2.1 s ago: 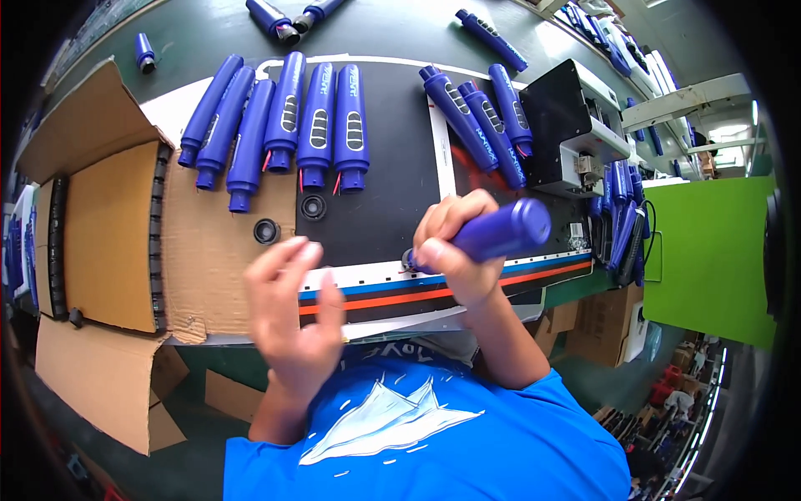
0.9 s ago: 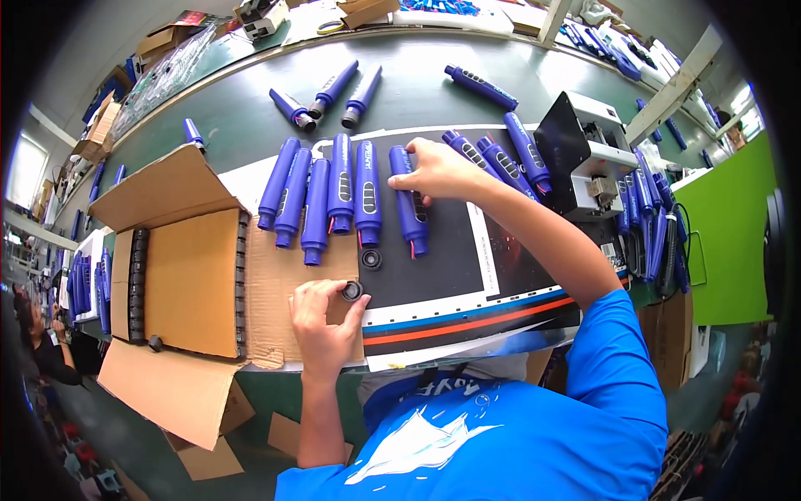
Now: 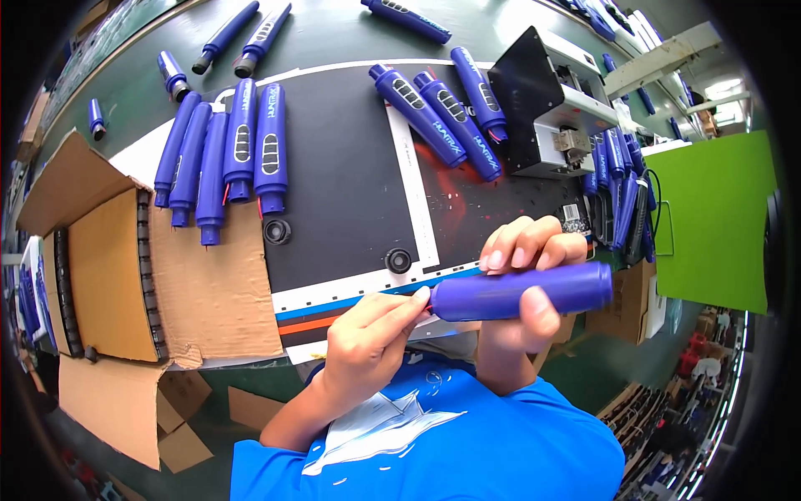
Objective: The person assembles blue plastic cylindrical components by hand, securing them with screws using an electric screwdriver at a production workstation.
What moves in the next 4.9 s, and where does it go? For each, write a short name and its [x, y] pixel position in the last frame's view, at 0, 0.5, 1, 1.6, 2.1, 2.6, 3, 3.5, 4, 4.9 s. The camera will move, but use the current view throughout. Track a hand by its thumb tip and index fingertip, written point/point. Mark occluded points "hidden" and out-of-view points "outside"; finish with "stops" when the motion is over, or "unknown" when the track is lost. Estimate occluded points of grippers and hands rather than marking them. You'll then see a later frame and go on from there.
blue plastic cylindrical housing: [519, 293] [439, 271] [398, 284] [412, 257] [277, 41] [277, 10] stops
blue plastic cylindrical housing: [270, 148] [270, 148] [270, 148] [270, 148] [270, 148] [270, 148] [270, 148] [270, 148] [368, 158] [484, 263]
blue plastic cylindrical housing: [408, 18] [408, 18] [408, 18] [408, 18] [408, 18] [330, 17] [415, 39] [431, 85] [447, 135] [447, 135]
black round end cap: [398, 261] [398, 261] [389, 263] [375, 267] [344, 132] [321, 17] stops
black round end cap: [277, 230] [277, 230] [277, 230] [277, 230] [303, 257] [315, 258] [314, 257] [317, 257] [339, 258] [339, 258]
left hand: [420, 321]/[426, 295] [388, 280]/[385, 232] [389, 276]/[380, 221] [321, 265]/[295, 218] [316, 263]/[304, 248] [327, 269]/[313, 247] [324, 269]/[312, 247] [325, 271]/[313, 246] [345, 272]/[326, 236] [380, 277]/[365, 237]
right hand: [529, 292]/[547, 259] [445, 259]/[494, 238] [401, 278]/[437, 257] [399, 255]/[413, 233] [295, 80]/[328, 56] [339, 27]/[354, 17] [410, 54]/[438, 51] [314, 133]/[339, 115] [359, 157]/[361, 122] [462, 268]/[488, 239]

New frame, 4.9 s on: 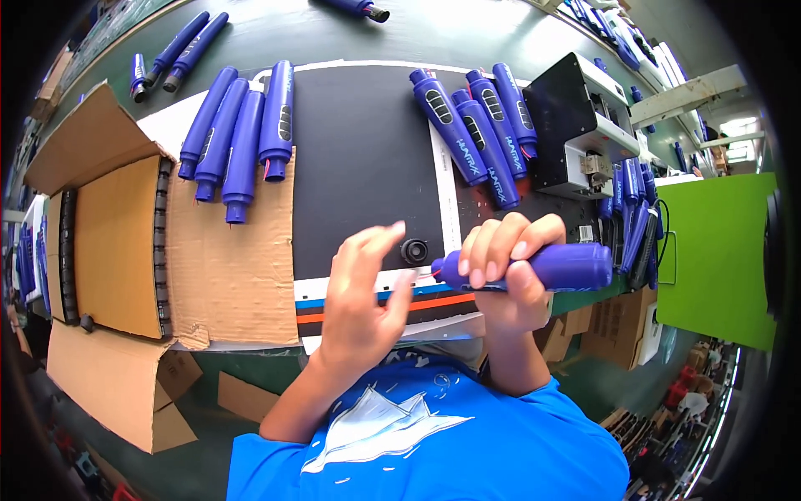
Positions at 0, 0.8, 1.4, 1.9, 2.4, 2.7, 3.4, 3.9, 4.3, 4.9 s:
blue plastic cylindrical housing: [354, 6] [354, 6] [354, 6] [354, 6] [354, 6] [354, 6] [255, 12] [214, 3] [205, 90] [387, 7]
blue plastic cylindrical housing: [526, 268] [486, 293] [550, 250] [537, 241] [457, 259] [517, 279] [275, 14] stops
black round end cap: [378, 14] [378, 14] [378, 14] [378, 14] [378, 14] [378, 14] [339, 21] [316, 27] [432, 141] [412, 28]
black round end cap: [414, 250] [426, 264] [436, 276] [430, 313] [398, 255] [391, 316] [287, 108] [260, 45] stops
left hand: [408, 274]/[401, 233] [418, 283]/[413, 218] [428, 290]/[418, 239] [444, 325]/[436, 277] [379, 296]/[357, 246] [418, 334]/[399, 271] [247, 369]/[239, 366] [109, 390]/[97, 375] [122, 349]/[111, 327] [53, 309]/[52, 306]
right hand: [502, 271]/[526, 246] [439, 310]/[449, 300] [537, 259]/[539, 241] [582, 251]/[574, 232] [432, 283]/[439, 266] [553, 321]/[561, 293] [295, 19]/outside outside/[287, 16] [480, 73]/[369, 97] [406, 17]/[402, 22]

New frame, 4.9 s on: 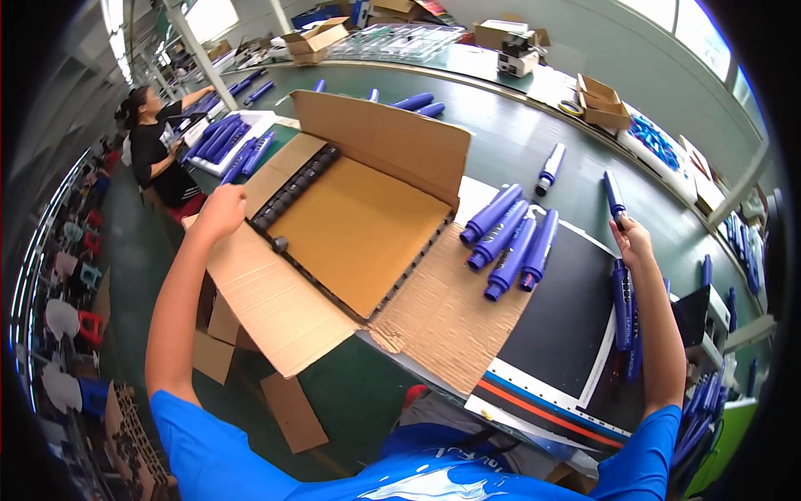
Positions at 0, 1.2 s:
blue plastic cylindrical housing: [615, 198] [523, 154]
black round end cap: [622, 222] [517, 170]
left hand: [246, 202]/[244, 198] [293, 244]/[283, 231]
right hand: [622, 212]/[618, 213] [555, 248]/[555, 235]

